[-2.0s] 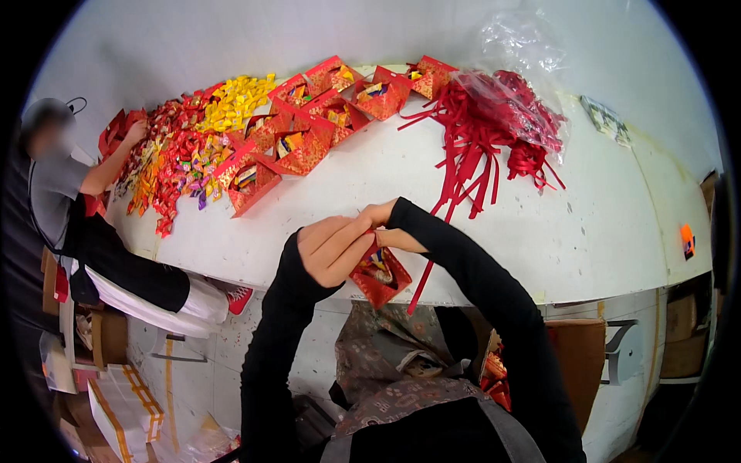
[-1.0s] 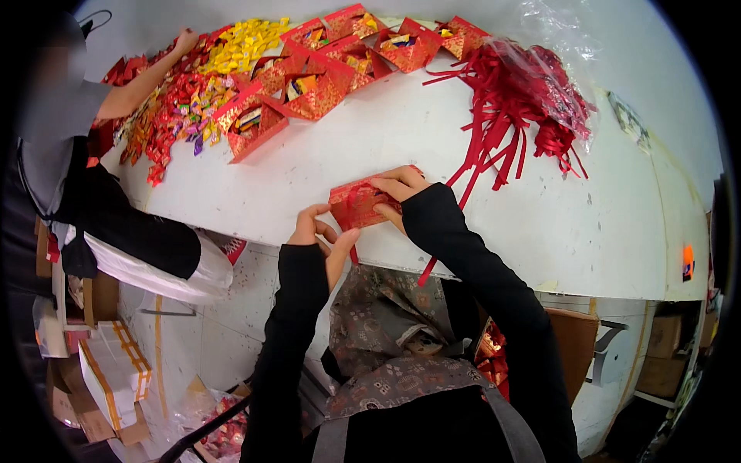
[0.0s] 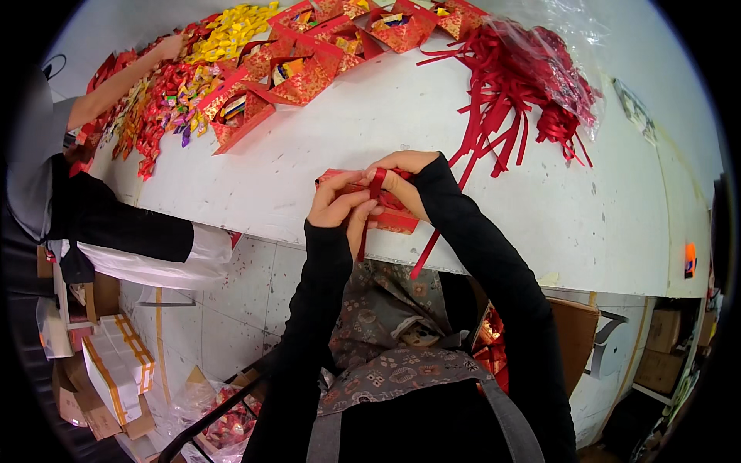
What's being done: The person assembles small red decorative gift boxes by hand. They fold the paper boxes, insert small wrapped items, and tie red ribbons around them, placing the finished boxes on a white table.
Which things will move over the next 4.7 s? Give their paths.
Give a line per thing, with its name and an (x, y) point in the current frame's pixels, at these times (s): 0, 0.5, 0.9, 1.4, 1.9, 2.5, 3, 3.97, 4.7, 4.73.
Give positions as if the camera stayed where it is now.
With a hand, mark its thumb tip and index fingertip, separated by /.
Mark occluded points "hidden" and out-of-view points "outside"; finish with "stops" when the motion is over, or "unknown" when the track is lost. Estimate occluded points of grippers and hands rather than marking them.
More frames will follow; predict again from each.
red and gold gift box: (370, 201) (384, 212) (419, 216) (416, 187) (409, 196) (402, 203) (404, 202) (406, 206) (523, 375) (523, 375)
red satin ribbon: (375, 189) (380, 193) (419, 196) (408, 177) (418, 190) (407, 184) (402, 183) (405, 194) hidden hidden
red and gold gift box: (236, 113) (236, 113) (236, 113) (236, 113) (236, 113) (236, 113) (236, 113) (236, 113) (239, 121) (240, 132)
left hand: (368, 202)/(371, 195) (364, 198)/(339, 179) (399, 204)/(382, 161) (395, 187)/(396, 173) (392, 182)/(398, 174) (389, 186)/(390, 171) (389, 183)/(391, 178) (367, 199)/(363, 208) (251, 150)/(246, 145) (263, 159)/(258, 154)
right hand: (374, 176)/(370, 174) (421, 99)/(398, 94) (313, 98)/(287, 100) (397, 202)/(405, 193) (414, 180)/(413, 168) (414, 188)/(415, 175) (413, 185)/(412, 169) (446, 186)/(448, 179) (478, 318)/(459, 288) (465, 307)/(445, 273)

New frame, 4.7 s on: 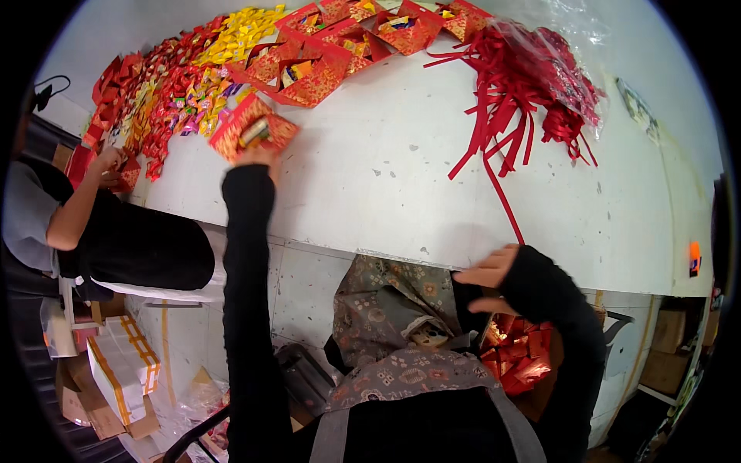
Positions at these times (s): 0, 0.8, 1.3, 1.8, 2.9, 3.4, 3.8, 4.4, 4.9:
red and gold gift box: (254, 132) (396, 209) (397, 201) (398, 201) (399, 203) (402, 211) (401, 210) (357, 223) (394, 212)
red satin ribbon: (502, 203) (502, 203) (504, 201) (442, 225) (421, 224) (423, 229) (404, 203) (365, 200) (396, 160)
left hand: (276, 159)/(270, 154) (386, 232)/(381, 197) (387, 219)/(376, 188) (390, 226)/(385, 197) (396, 230)/(379, 211) (389, 198)/(386, 194) (258, 157)/(269, 156) (372, 104)/(373, 102) (379, 151)/(387, 174)
right hand: (475, 306)/(456, 272) (467, 219)/(464, 204) (487, 255)/(486, 251) (421, 208)/(425, 219) (415, 205)/(408, 219) (405, 206)/(409, 218) (510, 220)/(498, 212) (370, 184)/(353, 173) (398, 158)/(393, 149)

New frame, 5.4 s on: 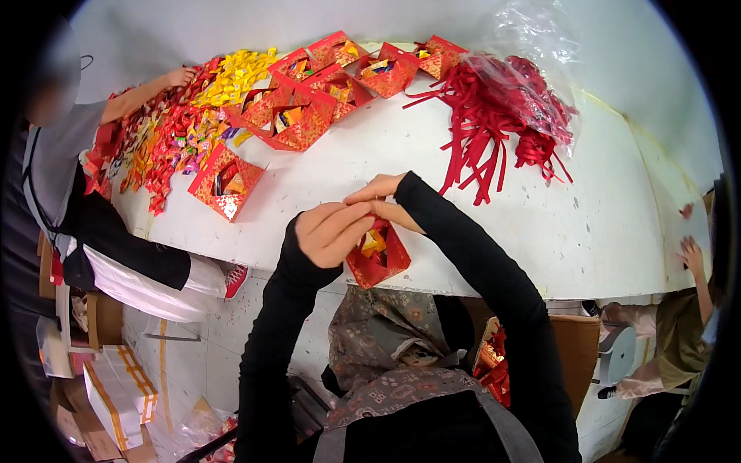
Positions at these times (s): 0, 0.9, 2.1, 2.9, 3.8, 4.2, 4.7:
red and gold gift box: (375, 249) (367, 226) (371, 240) (415, 267) (413, 231) (396, 242) (399, 239)
red satin ribbon: (376, 223) (360, 240) (368, 231) (414, 261) (408, 228) stops
left hand: (351, 229)/(366, 214) (344, 272)/(359, 275) (360, 236)/(360, 232) (403, 260)/(393, 214) (393, 226)/(400, 214) (393, 229)/(387, 209) (392, 237)/(388, 229)
right hand: (371, 206)/(353, 196) (374, 234)/(367, 207) (374, 216)/(363, 203) (349, 125)/(328, 140) (410, 241)/(416, 238) (409, 228)/(403, 220) (408, 229)/(411, 222)

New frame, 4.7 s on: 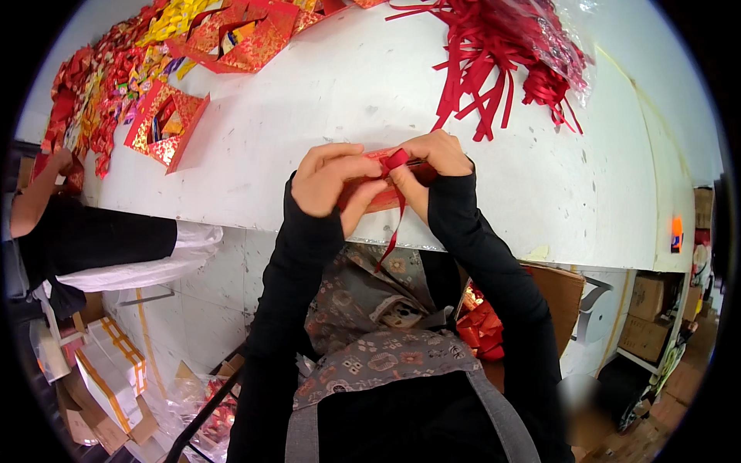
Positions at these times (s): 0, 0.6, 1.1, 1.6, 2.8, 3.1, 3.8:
red satin ribbon: (394, 162) (389, 164) (372, 174) (359, 181) hidden hidden hidden
red and gold gift box: (167, 125) (167, 125) (167, 125) (167, 125) (358, 177) (368, 186) (369, 181)
red satin ribbon: hidden hidden hidden hidden (437, 127) (447, 141) (443, 163)
left hand: (373, 177)/(367, 167) (370, 171)/(372, 161) (331, 179)/(322, 196) (323, 205)/(314, 201) (351, 205)/(334, 157) (361, 220)/(347, 166) (361, 217)/(353, 172)
right hand: (394, 167)/(399, 159) (402, 163)/(399, 140) (416, 155)/(419, 153) (388, 172)/(399, 122) (438, 142)/(430, 133) (424, 185)/(428, 182) (389, 205)/(399, 203)

